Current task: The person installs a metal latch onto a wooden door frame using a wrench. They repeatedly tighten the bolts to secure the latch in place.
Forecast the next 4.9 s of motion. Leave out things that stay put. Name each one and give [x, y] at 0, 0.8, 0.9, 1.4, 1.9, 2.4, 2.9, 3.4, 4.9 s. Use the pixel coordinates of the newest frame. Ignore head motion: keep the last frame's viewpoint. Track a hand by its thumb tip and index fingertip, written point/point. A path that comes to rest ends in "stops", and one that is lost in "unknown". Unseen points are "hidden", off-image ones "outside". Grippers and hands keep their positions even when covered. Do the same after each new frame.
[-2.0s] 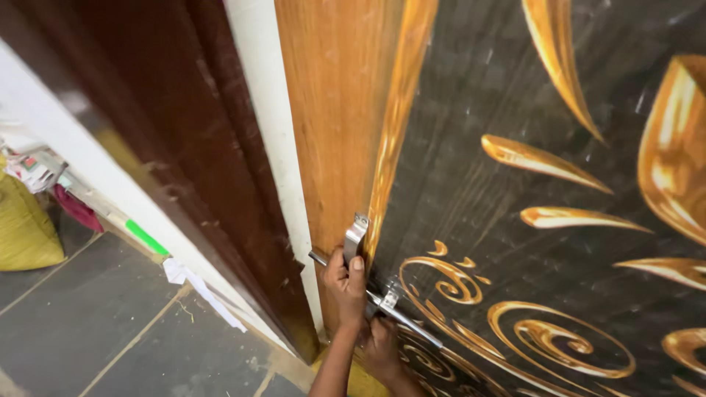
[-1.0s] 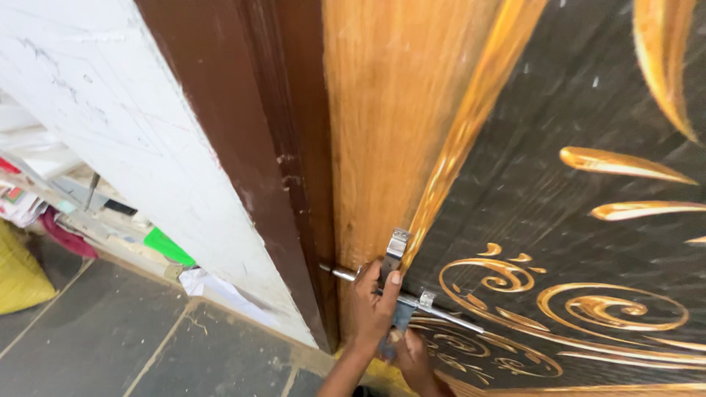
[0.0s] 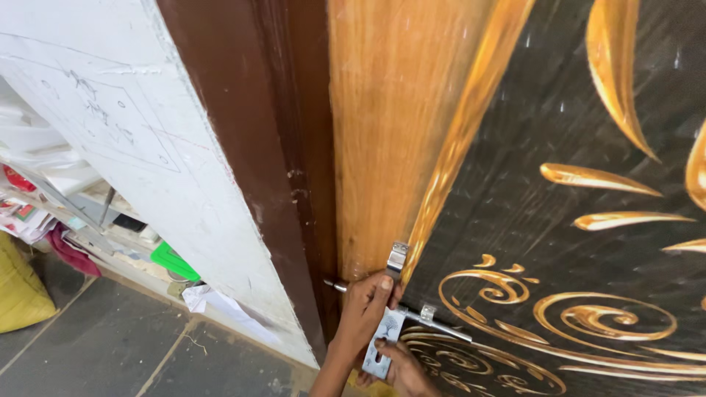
wooden door with black and gold floral panel: [524, 198] [530, 203] [533, 205] [539, 209] [541, 218] [532, 207] [522, 194] [523, 201] [597, 148]
steel sliding bolt latch with hasp: [395, 315] [406, 319] [405, 318] [411, 316] [414, 315] [408, 316] [407, 311] [406, 307] [462, 242]
left hand: [389, 276]/[396, 299] [390, 275]/[393, 297] [390, 275]/[393, 296] [396, 272]/[398, 291] [397, 273]/[400, 293] [395, 274]/[400, 291] [393, 271]/[400, 291] [397, 269]/[404, 285] [465, 168]/[464, 186]
right hand: [380, 348]/[365, 349] [405, 342]/[387, 344] [399, 342]/[383, 345] [397, 332]/[392, 336] [401, 329]/[398, 336] [398, 340]/[397, 345] [398, 338]/[400, 348] [401, 335]/[400, 341] [447, 251]/[444, 259]

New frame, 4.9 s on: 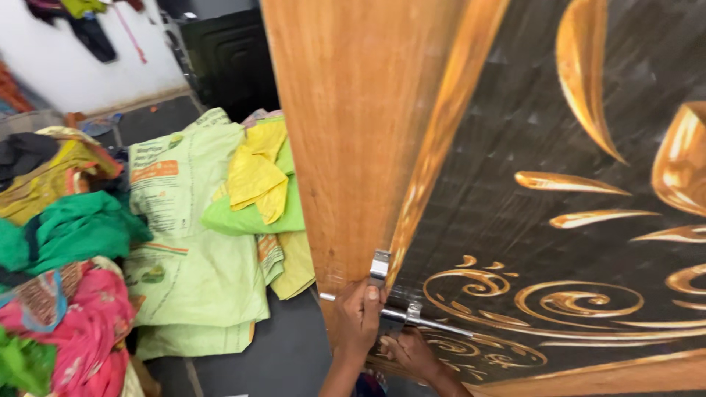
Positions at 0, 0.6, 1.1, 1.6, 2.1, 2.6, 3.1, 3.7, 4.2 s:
wooden door with black and gold floral panel: [502, 204] [504, 177] [532, 176] [542, 182] [556, 185] [557, 191] [550, 183] [535, 171] [523, 172]
steel sliding bolt latch with hasp: [393, 315] [398, 290] [410, 274] [418, 269] [428, 258] [428, 265] [425, 252] [417, 255] [406, 266]
left hand: [373, 286]/[379, 299] [385, 240]/[387, 261] [401, 220]/[403, 240] [409, 211]/[407, 230] [421, 201]/[419, 218] [420, 204]/[418, 220] [418, 199]/[419, 215] [409, 204]/[409, 220] [395, 217]/[397, 233]
right hand: [385, 339]/[386, 348] [388, 313]/[386, 317] [397, 295]/[398, 305] [402, 283]/[402, 290] [412, 266]/[410, 276] [413, 272]/[409, 284] [410, 263]/[408, 274] [401, 272]/[401, 281] [394, 286]/[392, 293]

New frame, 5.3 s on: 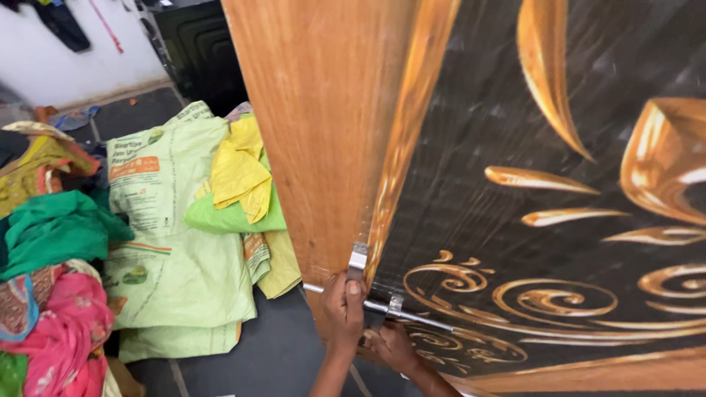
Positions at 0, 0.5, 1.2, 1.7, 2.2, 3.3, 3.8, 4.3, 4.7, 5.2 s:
wooden door with black and gold floral panel: [480, 198] [456, 189] [431, 200] [441, 246] [438, 316] [414, 329] [432, 343] [468, 357] [492, 383] [478, 373]
steel sliding bolt latch with hasp: [375, 308] [372, 309] [366, 339] [351, 363] outside outside outside outside outside outside
left hand: [354, 281]/[359, 293] [345, 286]/[356, 294] [335, 329]/[347, 333] outside outside outside outside outside outside outside
right hand: [371, 333]/[367, 333] [366, 346]/[367, 345] [361, 392]/[359, 382] outside outside outside outside outside outside outside

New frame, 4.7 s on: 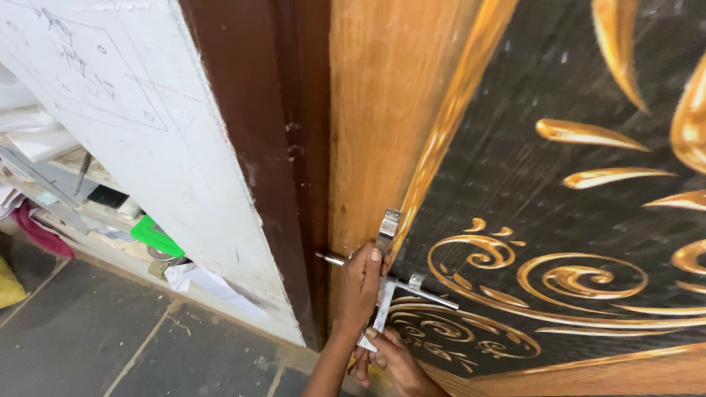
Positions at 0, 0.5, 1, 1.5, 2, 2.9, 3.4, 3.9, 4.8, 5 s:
wooden door with black and gold floral panel: [524, 171] [519, 169] [519, 166] [519, 166] [519, 170] [501, 164] [491, 172] [528, 149] [585, 121] [593, 123]
steel sliding bolt latch with hasp: [390, 283] [385, 284] [390, 286] [393, 285] [395, 285] [387, 284] [387, 285] [410, 246] [455, 207] [461, 212]
left hand: [376, 249]/[383, 266] [374, 252]/[384, 267] [376, 250]/[386, 266] [380, 251]/[387, 264] [383, 249]/[388, 262] [378, 251]/[385, 263] [375, 250]/[383, 262] [405, 197]/[409, 211] [463, 138]/[460, 154] [469, 137]/[466, 153]
right hand: [372, 334]/[361, 347] [372, 310]/[366, 306] [381, 305]/[361, 309] [382, 309]/[371, 311] [388, 301]/[393, 312] [384, 304]/[382, 304] [383, 302]/[381, 298] [401, 257]/[402, 255] [445, 216]/[444, 217] [449, 216]/[448, 218]

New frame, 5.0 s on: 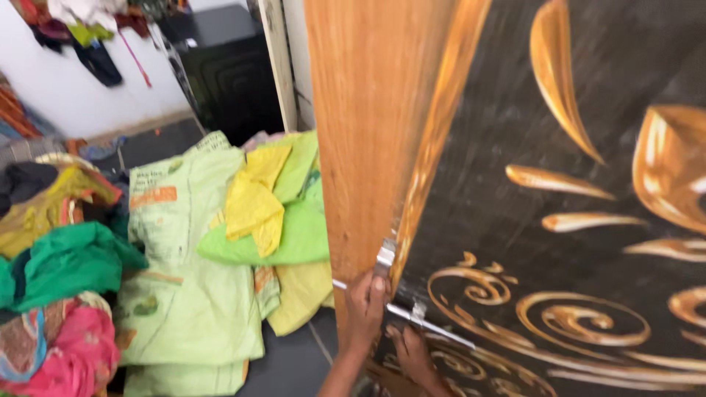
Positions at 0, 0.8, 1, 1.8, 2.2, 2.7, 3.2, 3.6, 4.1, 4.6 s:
wooden door with black and gold floral panel: [507, 204] [541, 199] [556, 207] [584, 233] [585, 231] [575, 220] [556, 208] [549, 205] [542, 208] [530, 218]
steel sliding bolt latch with hasp: [400, 313] [419, 291] [431, 284] [440, 303] [441, 299] [438, 289] [429, 281] [423, 291] [416, 302] [412, 327]
left hand: [379, 276]/[384, 290] [413, 241]/[414, 253] [422, 234]/[424, 248] [428, 247]/[429, 258] [429, 246]/[429, 257] [428, 242]/[432, 252] [421, 237]/[422, 251] [413, 242]/[415, 256] [403, 257]/[404, 272] [395, 295]/[398, 306]
right hand: [393, 328]/[390, 327] [407, 304]/[409, 296] [418, 295]/[418, 296] [426, 308]/[426, 311] [425, 303]/[424, 301] [420, 300]/[421, 301] [407, 304]/[412, 305] [402, 315]/[402, 304] [398, 328]/[400, 330] [394, 359]/[398, 363]

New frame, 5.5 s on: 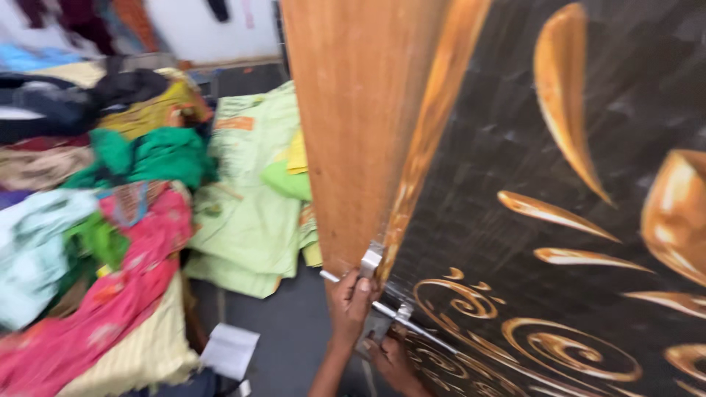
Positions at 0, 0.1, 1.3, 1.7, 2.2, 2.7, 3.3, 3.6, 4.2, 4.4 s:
wooden door with black and gold floral panel: [496, 221] [498, 218] [450, 300] [441, 344] [436, 331] [443, 340] [433, 378] [445, 389] [464, 369] [464, 382]
steel sliding bolt latch with hasp: [385, 311] [383, 313] [346, 368] outside outside outside outside outside outside outside
left hand: [366, 279]/[371, 288] [363, 282]/[368, 290] [307, 396]/outside outside outside outside outside outside outside outside
right hand: [366, 344]/[365, 343] [364, 346]/[362, 348] outside outside outside outside outside outside outside outside

